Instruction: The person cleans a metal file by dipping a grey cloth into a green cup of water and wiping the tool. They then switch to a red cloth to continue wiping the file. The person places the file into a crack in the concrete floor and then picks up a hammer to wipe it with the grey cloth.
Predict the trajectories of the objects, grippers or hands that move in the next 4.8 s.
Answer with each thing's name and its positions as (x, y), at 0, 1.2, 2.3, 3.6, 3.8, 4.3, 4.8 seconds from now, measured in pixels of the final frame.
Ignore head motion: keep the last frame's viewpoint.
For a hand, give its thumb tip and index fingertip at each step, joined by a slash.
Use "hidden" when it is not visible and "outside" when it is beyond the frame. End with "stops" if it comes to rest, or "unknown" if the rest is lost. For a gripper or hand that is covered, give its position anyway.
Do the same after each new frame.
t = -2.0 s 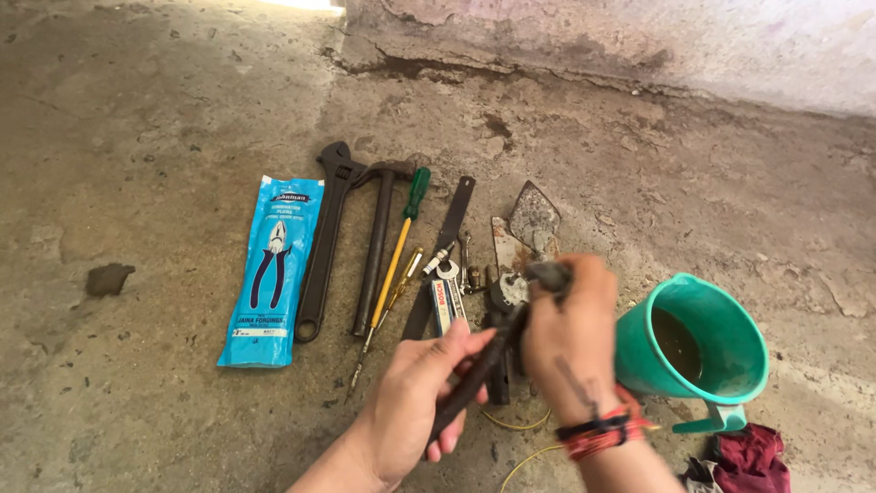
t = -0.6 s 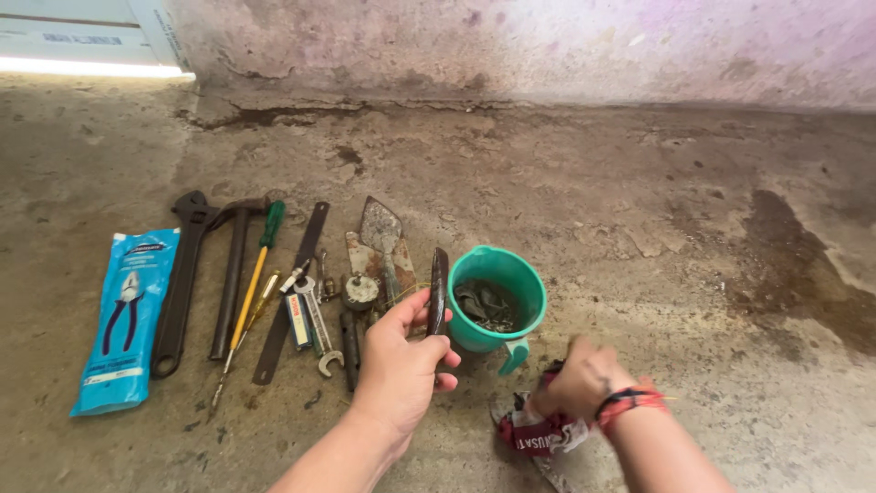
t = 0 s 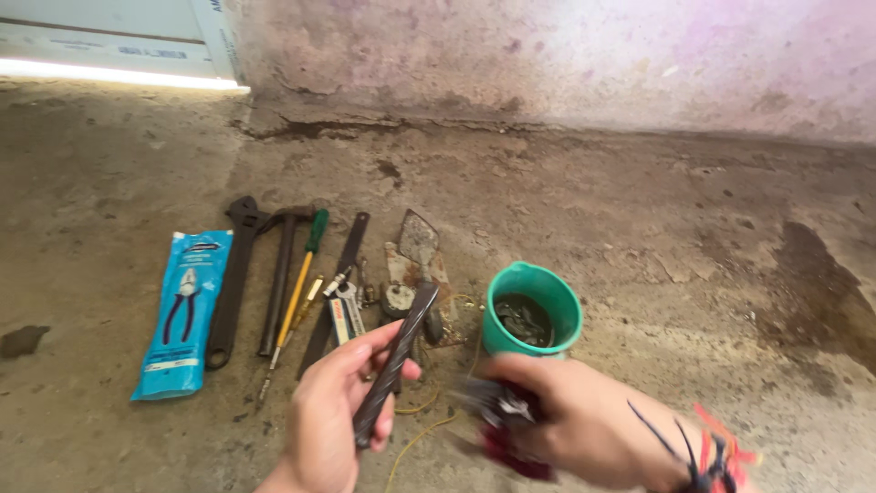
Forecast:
dark metal file (chisel-like rod): (396, 363) (321, 375) (299, 356) (328, 296) (323, 360) (312, 366) (326, 336)
red and white cloth: (506, 425) (333, 298) (289, 305) (266, 318) (326, 290) (301, 313) (387, 316)
left hand: (351, 348)/(400, 329) (280, 320)/(345, 343) (258, 314)/(323, 308) (244, 313)/(297, 330) (282, 320)/(325, 344) (276, 318)/(322, 343) (311, 338)/(333, 315)
right hand: (503, 429)/(474, 390) (329, 288)/(347, 288) (317, 303)/(314, 294) (281, 332)/(286, 297) (336, 293)/(335, 284) (327, 295)/(325, 287) (418, 271)/(406, 271)

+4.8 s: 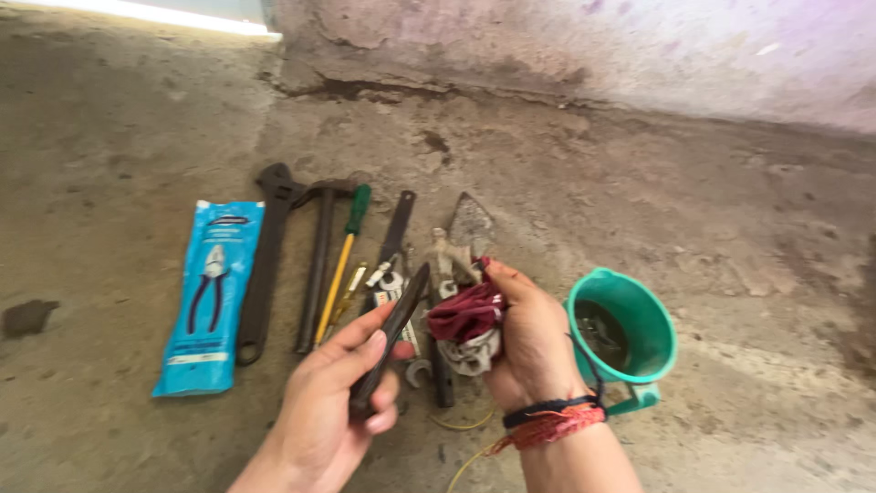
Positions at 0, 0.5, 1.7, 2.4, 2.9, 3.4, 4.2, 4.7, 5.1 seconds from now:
dark metal file (chisel-like rod): (389, 337) (393, 280) (354, 386) (396, 350) (416, 355) (434, 358) (406, 346) (381, 348) (375, 334)
red and white cloth: (465, 320) (329, 337) (367, 313) (428, 278) (443, 287) (459, 291) (478, 309) (445, 299) (438, 293)
left hand: (374, 340)/(395, 310) (291, 307)/(346, 302) (334, 349)/(392, 312) (392, 398)/(427, 306) (417, 395)/(431, 298) (429, 407)/(434, 309) (379, 393)/(418, 313) (362, 331)/(395, 323) (362, 354)/(389, 305)
right hand: (497, 266)/(480, 263) (314, 356)/(330, 327) (379, 295)/(389, 286) (435, 265)/(447, 259) (449, 270)/(459, 266) (468, 266)/(479, 261) (509, 267)/(502, 262) (444, 274)/(450, 252) (454, 271)/(474, 226)

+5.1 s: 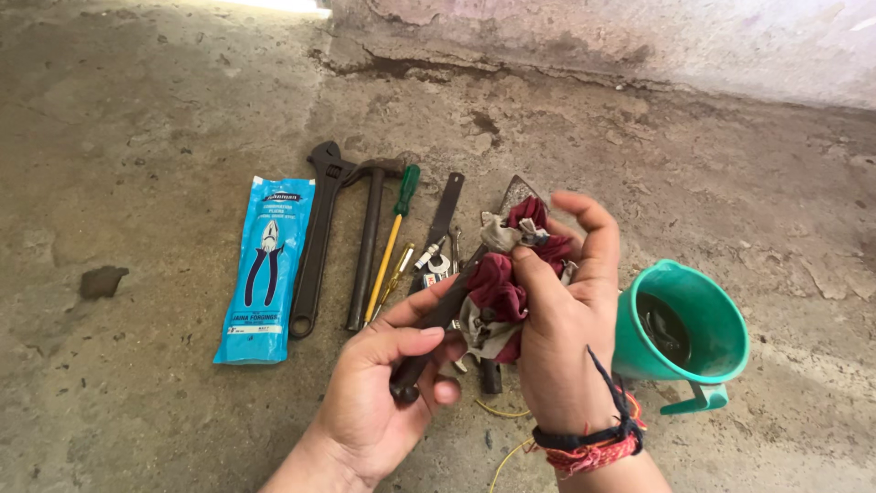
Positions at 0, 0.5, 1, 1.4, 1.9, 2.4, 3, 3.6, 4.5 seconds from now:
dark metal file (chisel-like rod): (441, 318) (442, 326) (429, 316) (431, 284) (426, 288) (443, 349) (447, 348) (415, 359) (419, 358)
red and white cloth: (509, 281) (527, 298) (416, 316) (420, 311) (411, 330) (478, 277) (479, 275) (425, 314) (433, 308)
left hand: (429, 336)/(453, 290) (425, 317)/(460, 289) (386, 284)/(448, 278) (393, 291)/(434, 274) (391, 277)/(442, 274) (436, 307)/(470, 283) (415, 296)/(460, 296) (398, 292)/(446, 289) (385, 307)/(435, 292)
right hand: (528, 259)/(551, 214) (548, 262)/(529, 231) (422, 303)/(441, 285) (416, 313)/(428, 290) (415, 321)/(435, 307) (474, 264)/(493, 249) (488, 264)/(505, 249) (445, 295)/(459, 283) (452, 287)/(466, 277)

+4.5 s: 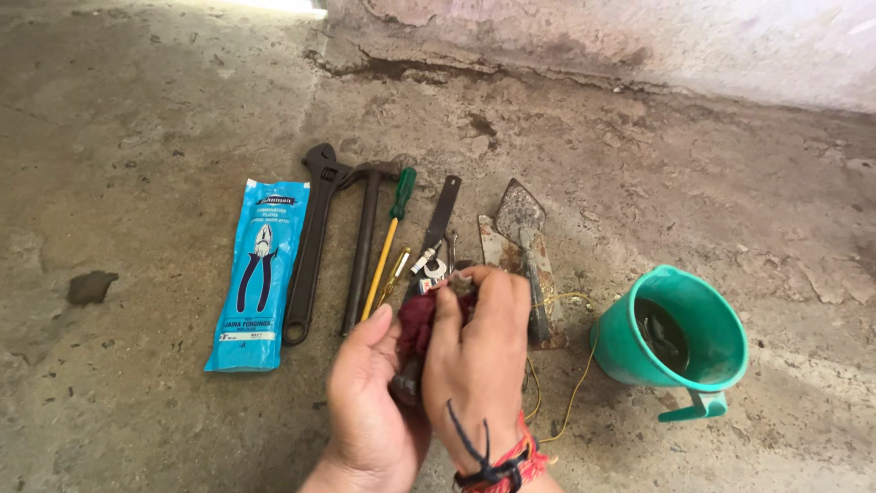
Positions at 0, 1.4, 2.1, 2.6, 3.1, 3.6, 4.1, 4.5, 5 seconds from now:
dark metal file (chisel-like rod): (413, 367) (389, 378) (376, 381) (413, 374) (404, 378) (390, 384) (447, 338) (412, 291) (443, 318)
red and white cloth: (427, 315) (424, 322) (426, 306) (466, 300) (461, 295) (451, 297) (523, 298) (396, 336) (538, 291)
left hand: (378, 314)/(430, 298) (370, 321)/(410, 307) (362, 316)/(393, 307) (388, 333)/(422, 330) (377, 326)/(412, 325) (386, 334)/(408, 326) (420, 366)/(460, 309) (352, 300)/(403, 288) (416, 325)/(442, 298)
right hand: (447, 293)/(462, 282) (434, 305)/(454, 298) (432, 307)/(447, 297) (471, 290)/(482, 287) (468, 287)/(480, 284) (461, 289)/(472, 285) (555, 252)/(546, 252) (404, 324)/(434, 313) (568, 258)/(557, 255)

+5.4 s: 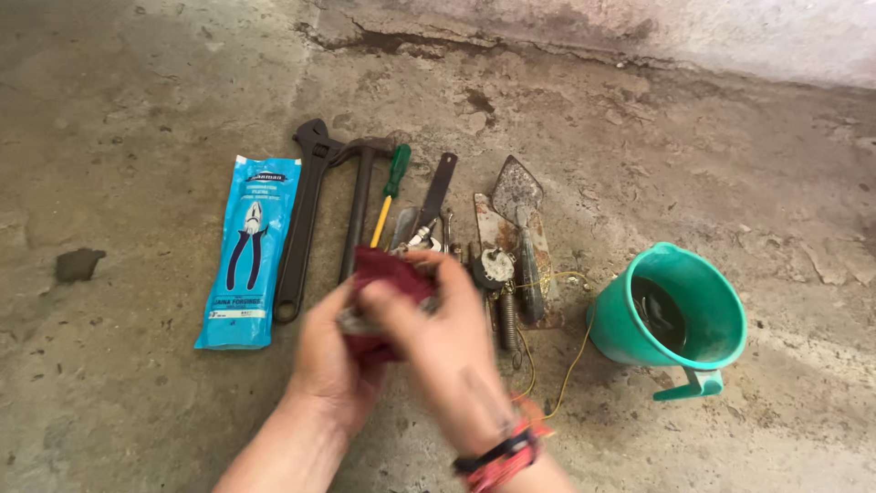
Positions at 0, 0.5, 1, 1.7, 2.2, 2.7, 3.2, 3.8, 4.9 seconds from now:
dark metal file (chisel-like rod): (398, 241) (381, 276) (379, 285) (331, 328) (351, 321) (375, 312) (406, 345) (428, 263) (475, 102)
red and white cloth: (387, 294) (365, 317) (358, 342) (367, 303) (400, 328) (472, 334) (440, 414) (440, 414) hidden
left hand: (354, 283)/(384, 282) (310, 279)/(382, 268) (298, 273)/(384, 265) (325, 279)/(360, 281) (339, 278)/(364, 294) (355, 271)/(368, 307) (369, 268)/(409, 344) (422, 295)/(424, 275) (481, 117)/(477, 114)
right hand: (380, 297)/(405, 262) (374, 323)/(380, 306) (352, 357)/(369, 355) (351, 315)/(373, 278) (378, 328)/(400, 309) (473, 301)/(490, 298) (455, 333)/(435, 285) (419, 304)/(396, 289) (481, 120)/(484, 120)

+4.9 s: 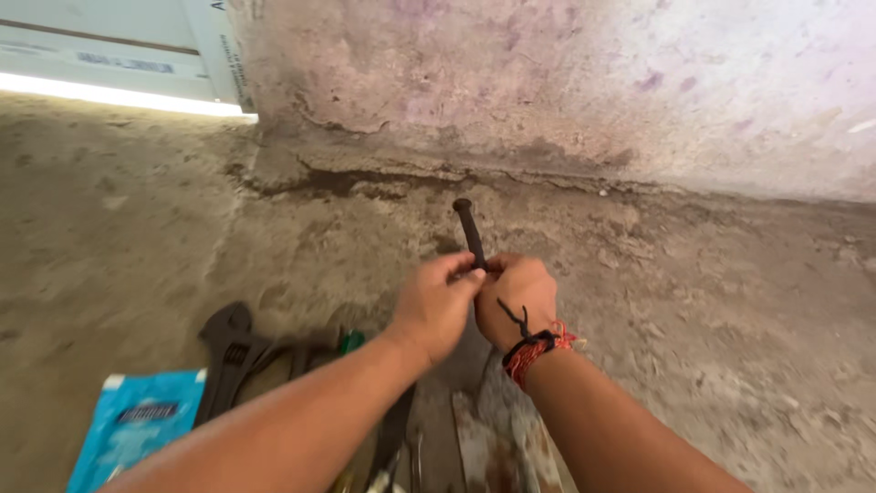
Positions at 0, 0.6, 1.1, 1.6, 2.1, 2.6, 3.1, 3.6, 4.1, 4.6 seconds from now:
dark metal file (chisel-like rod): (474, 246) (475, 231) (476, 230) (474, 226) (476, 224) (478, 225) (477, 225) (478, 227) (486, 221) (486, 221)
left hand: (482, 270)/(477, 258) (457, 262)/(457, 234) (457, 259)/(460, 233) (460, 260)/(460, 230) (461, 268)/(459, 234) (463, 270)/(464, 237) (461, 272)/(462, 236) (462, 265)/(450, 231) (452, 288)/(442, 263) (399, 316)/(391, 286)
right hand: (483, 271)/(486, 265) (468, 247)/(488, 249) (468, 257)/(485, 256) (481, 242)/(489, 250) (471, 254)/(491, 240) (467, 262)/(482, 246) (468, 261)/(482, 238) (477, 253)/(497, 240) (483, 259)/(503, 258) (474, 296)/(495, 287)

